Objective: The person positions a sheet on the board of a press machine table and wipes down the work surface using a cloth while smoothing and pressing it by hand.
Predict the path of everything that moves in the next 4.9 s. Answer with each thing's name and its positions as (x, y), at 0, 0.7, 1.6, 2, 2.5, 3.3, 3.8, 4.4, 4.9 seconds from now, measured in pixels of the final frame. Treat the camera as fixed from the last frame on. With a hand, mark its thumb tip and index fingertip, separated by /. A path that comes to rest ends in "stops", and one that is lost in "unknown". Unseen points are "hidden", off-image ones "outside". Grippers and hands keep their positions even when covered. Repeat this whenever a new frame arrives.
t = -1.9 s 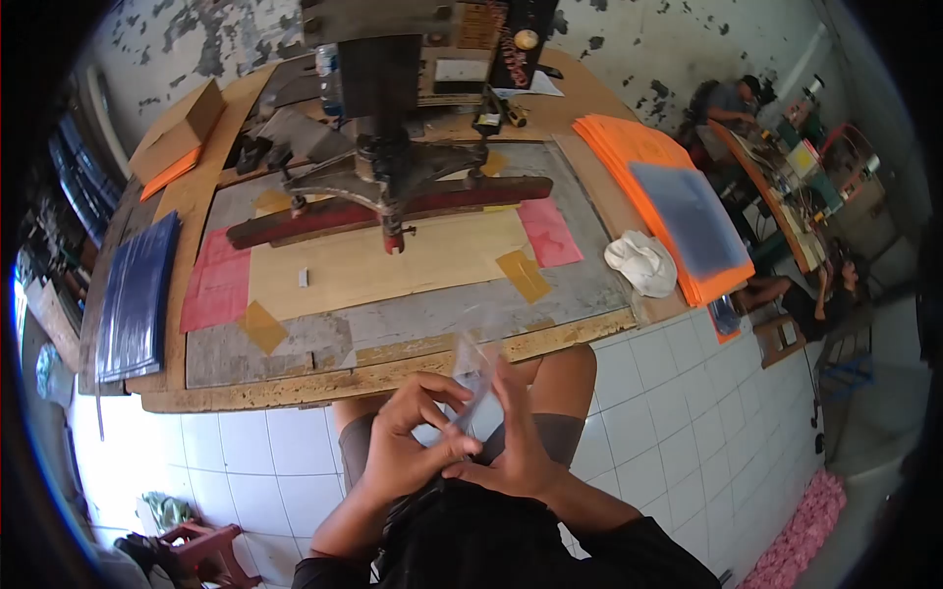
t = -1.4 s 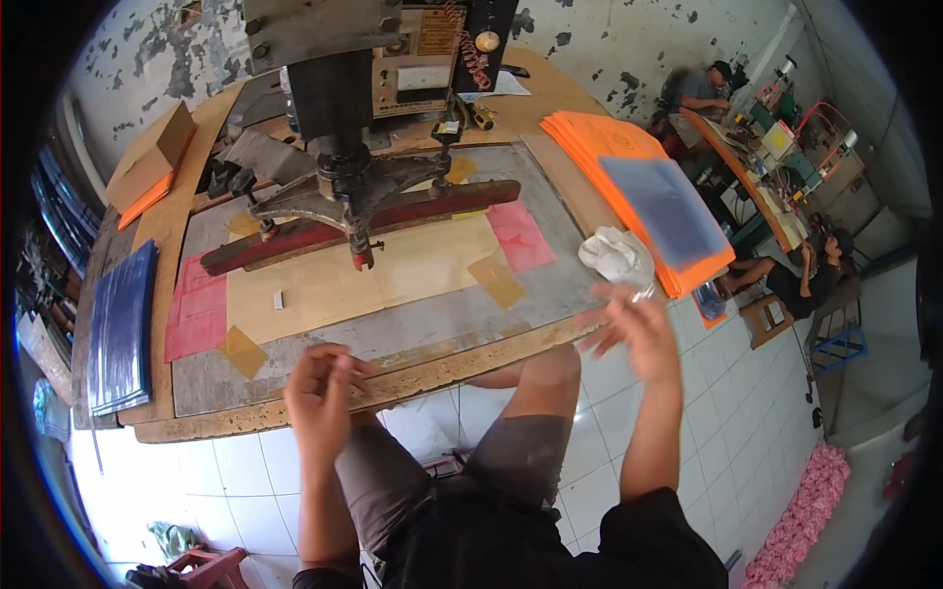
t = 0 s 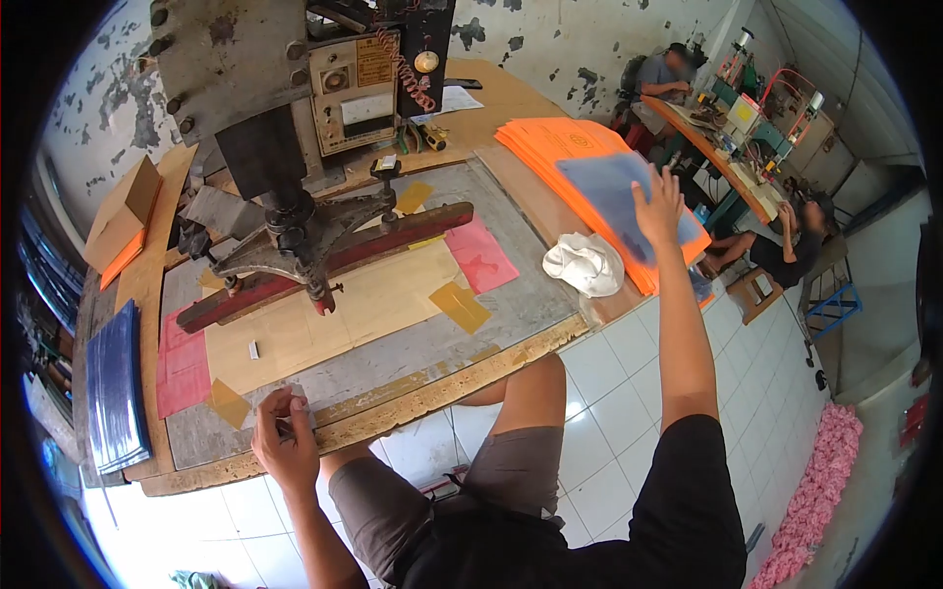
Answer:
left hand: (292, 401)/(287, 392) (255, 425)/(248, 412) (135, 434)/(131, 432) (135, 434)/(131, 432) (135, 438)/(131, 433) (127, 440)/(131, 432) (132, 432)/(131, 433) (142, 409)/(133, 416) (139, 412)/(135, 411)
right hand: (633, 187)/(653, 166) (572, 233)/(572, 210) (486, 329)/(485, 304) (486, 330)/(485, 305) (486, 330)/(485, 306) (486, 329)/(486, 305) (484, 334)/(483, 311) (255, 509)/(220, 474) (225, 499)/(195, 466)

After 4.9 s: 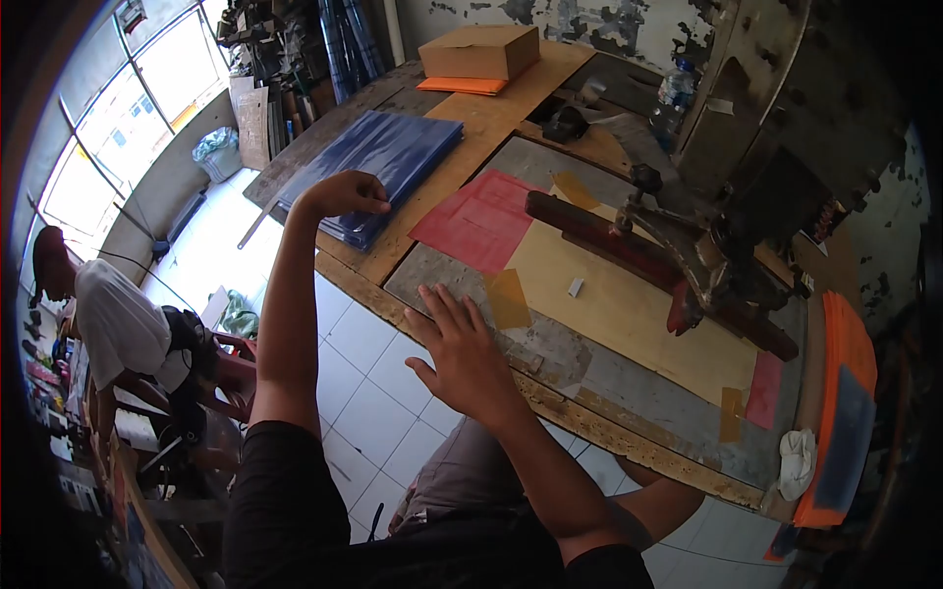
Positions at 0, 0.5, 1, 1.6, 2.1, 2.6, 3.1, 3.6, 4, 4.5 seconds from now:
large clear plastic sheet: hidden hidden hidden hidden hidden (366, 166) (345, 129) (473, 236) (604, 471) (641, 459)
left hand: (387, 209)/(380, 203) (388, 206)/(378, 204) (394, 204)/(376, 208) (390, 203)/(380, 204) (383, 192)/(382, 197) (374, 209)/(378, 194) (306, 126)/(301, 123) (496, 373)/(503, 369) (559, 537)/(577, 513) (587, 489)/(608, 447)

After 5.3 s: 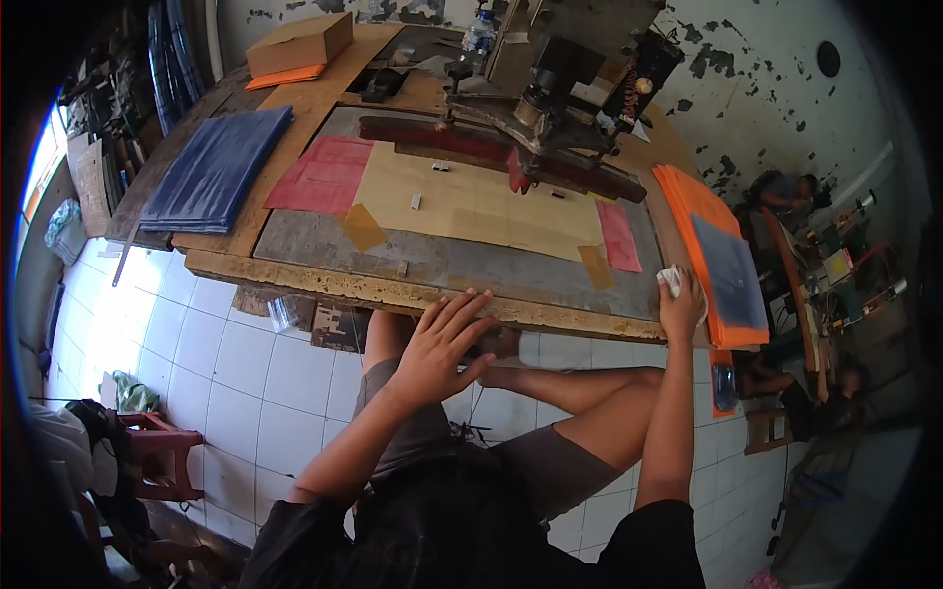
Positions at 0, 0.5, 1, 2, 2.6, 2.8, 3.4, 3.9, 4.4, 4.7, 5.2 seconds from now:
white cloth: (673, 284) (673, 284) (672, 283) (647, 269) (507, 262) (533, 228) (614, 259) (625, 283) (611, 291) (621, 262) (570, 252)
large clear plastic sheet: (542, 327) (543, 323) (545, 321) (546, 321) (546, 305) (545, 295) stops
left hand: (489, 358)/(494, 315) (489, 353)/(492, 317) (497, 355)/(497, 314) (503, 369)/(511, 321) (509, 379)/(522, 334) (510, 376)/(524, 332) (513, 377)/(526, 334) stops
right hand: (661, 283)/(677, 266) (667, 286)/(677, 273) (668, 285)/(677, 271) (639, 286)/(644, 260) (490, 295)/(479, 272) (497, 246)/(495, 222) (598, 265)/(599, 243) (604, 286)/(613, 265) (582, 305)/(591, 278) (589, 265)/(600, 243) (537, 261)/(549, 238)

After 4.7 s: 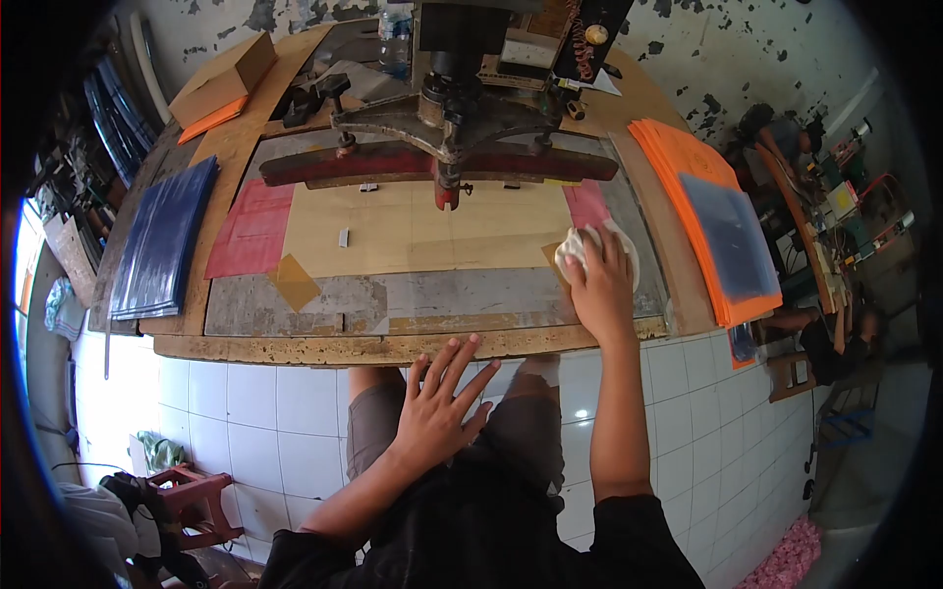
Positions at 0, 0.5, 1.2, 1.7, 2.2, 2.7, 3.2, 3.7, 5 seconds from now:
white cloth: (597, 256) (530, 261) (562, 267) (559, 317) (557, 254) (476, 304) (492, 308) (520, 313) (556, 329)
large clear plastic sheet: (516, 309) (514, 304) (513, 304) (510, 299) (511, 281) stops
left hand: (485, 405)/(495, 361) (487, 405)/(496, 363) (487, 405)/(496, 364) (484, 405)/(496, 361) (469, 362)/(465, 306) (449, 346)/(428, 269) (449, 350)/(430, 269) (452, 350)/(432, 269) (453, 349)/(442, 291)
right hand: (559, 265)/(570, 237) (492, 278)/(503, 247) (519, 281)/(526, 250) (522, 351)/(535, 310) (523, 286)/(530, 246) (457, 350)/(442, 319) (468, 361)/(453, 323) (504, 356)/(489, 322) (516, 369)/(517, 336)

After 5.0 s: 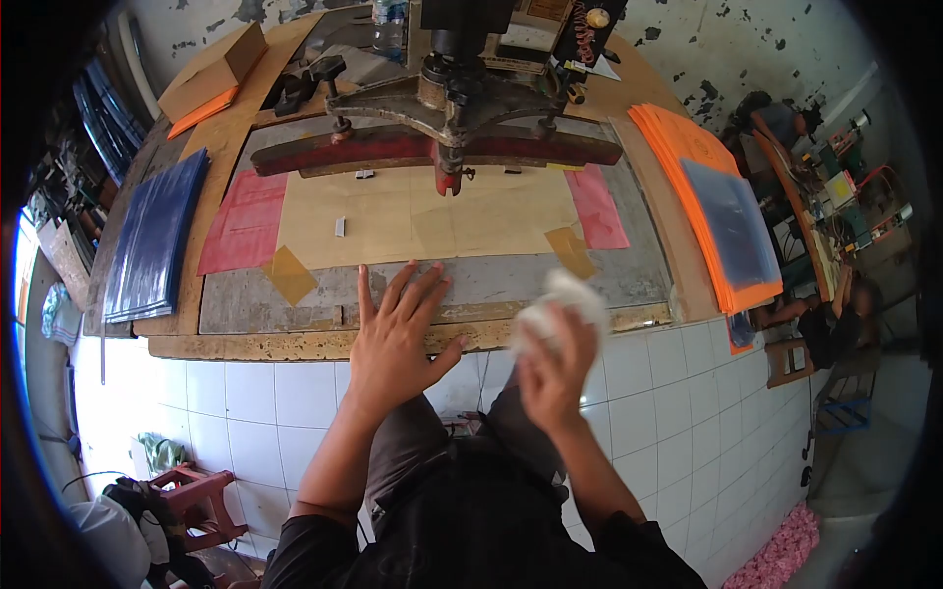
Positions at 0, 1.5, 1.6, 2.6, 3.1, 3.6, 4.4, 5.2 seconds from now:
white cloth: (561, 317) (507, 236) (487, 260) (598, 285) (586, 252) (622, 285) (500, 326) (515, 313)
left hand: (456, 340)/(444, 280) (458, 333)/(428, 256) (458, 333)/(427, 255) (450, 320)/(427, 264) (456, 317)/(446, 265) (455, 308)/(447, 255) (452, 304)/(445, 255) (453, 305)/(459, 271)
right hand: (521, 359)/(522, 325) (485, 280)/(468, 242) (486, 294)/(463, 258) (558, 320)/(565, 279) (540, 281)/(545, 243) (592, 304)/(598, 270) (476, 385)/(450, 365) (485, 363)/(471, 346)

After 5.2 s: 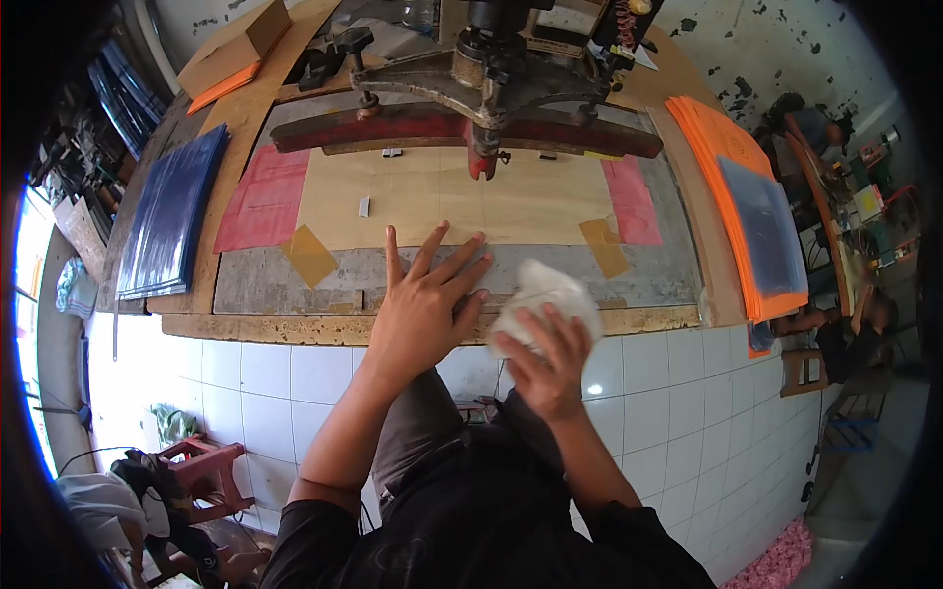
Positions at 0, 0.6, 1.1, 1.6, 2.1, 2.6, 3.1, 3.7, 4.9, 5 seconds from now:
white cloth: (545, 309) (538, 323) (686, 303) (608, 312) (584, 289) (648, 270) (707, 280) (707, 280) (606, 254) (628, 237)
large clear plastic sheet: (548, 262) (548, 262) (548, 262) (548, 262) (548, 262) (548, 262) (543, 293) (536, 341) (539, 273) (543, 269)
left hand: (480, 295)/(488, 260) (492, 309)/(485, 259) (493, 309)/(484, 256) (490, 309)/(483, 257) (493, 312)/(482, 260) (496, 321)/(486, 267) (500, 377)/(498, 338) (395, 353)/(351, 302) (494, 326)/(467, 269) (495, 327)/(461, 258)
right hand: (509, 355)/(496, 338) (505, 373)/(488, 353) (658, 317)/(662, 300) (559, 342)/(557, 313) (538, 330)/(527, 299) (616, 299)/(610, 271) (583, 367)/(582, 350) (697, 283)/(697, 261) (589, 280)/(598, 240) (597, 262)/(607, 227)

